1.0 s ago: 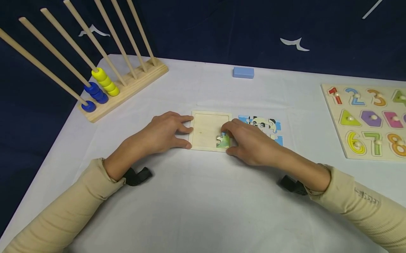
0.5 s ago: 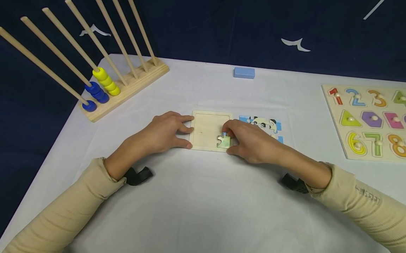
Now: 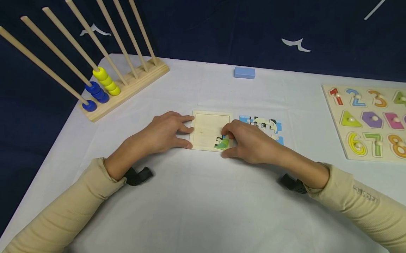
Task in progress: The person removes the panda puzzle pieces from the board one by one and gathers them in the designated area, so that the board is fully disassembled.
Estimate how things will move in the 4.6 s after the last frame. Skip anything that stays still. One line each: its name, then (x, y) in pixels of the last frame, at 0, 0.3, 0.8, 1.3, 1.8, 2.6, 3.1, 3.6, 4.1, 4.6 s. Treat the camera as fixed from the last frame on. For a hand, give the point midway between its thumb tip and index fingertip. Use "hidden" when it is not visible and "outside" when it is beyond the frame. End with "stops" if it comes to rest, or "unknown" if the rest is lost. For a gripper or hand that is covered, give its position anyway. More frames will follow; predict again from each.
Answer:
green panda puzzle corner piece: (222, 143) (222, 143) (224, 143) (229, 144) (238, 146) (261, 152) (272, 156) (281, 158) (281, 158) hidden
right hand: (228, 145) (228, 145) (229, 144) (234, 145) (242, 148) (264, 155) (276, 158) (286, 160) (286, 160) unknown

